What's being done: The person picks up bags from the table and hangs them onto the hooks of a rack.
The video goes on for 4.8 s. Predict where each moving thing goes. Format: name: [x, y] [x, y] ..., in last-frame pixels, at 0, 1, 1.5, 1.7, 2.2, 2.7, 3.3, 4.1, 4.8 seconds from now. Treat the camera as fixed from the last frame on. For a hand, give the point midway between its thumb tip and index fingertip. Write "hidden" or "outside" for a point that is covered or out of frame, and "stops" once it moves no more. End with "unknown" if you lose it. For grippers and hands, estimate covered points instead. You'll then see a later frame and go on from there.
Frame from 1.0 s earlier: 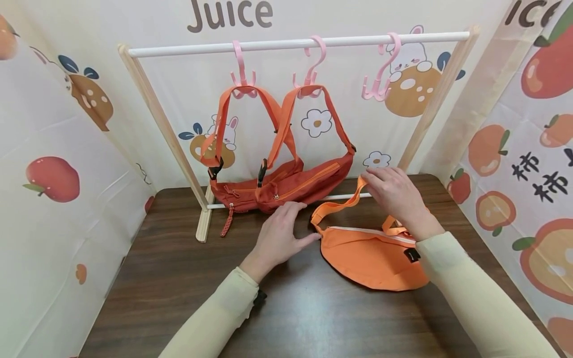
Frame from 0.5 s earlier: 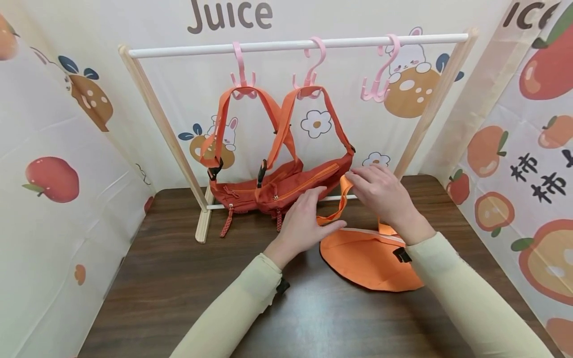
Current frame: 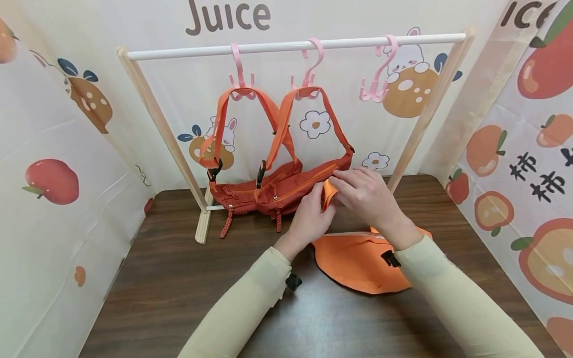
bright orange waist bag: [364, 262] [360, 265] [362, 264] [357, 265] [349, 260] [348, 250] [353, 240] [352, 211] [357, 200]
left hand: [336, 193] [310, 187] [299, 184] [298, 184] [311, 182] [317, 168] [326, 135] [343, 104] [351, 78]
right hand: [333, 185] [348, 194] [357, 191] [362, 183] [375, 169] [383, 151] [380, 130] [391, 98] [400, 74]

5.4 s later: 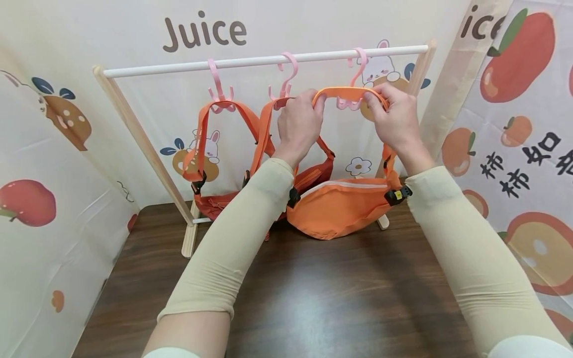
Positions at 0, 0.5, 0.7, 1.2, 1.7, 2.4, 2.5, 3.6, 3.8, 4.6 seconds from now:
left hand: [325, 97] [326, 111] [328, 115] [331, 123] [325, 142] [319, 152] [318, 153] [306, 164] [305, 167] [298, 188]
right hand: [367, 92] [365, 98] [367, 97] [367, 97] [364, 100] [362, 103] [362, 104] [367, 119] [366, 124] [347, 163]

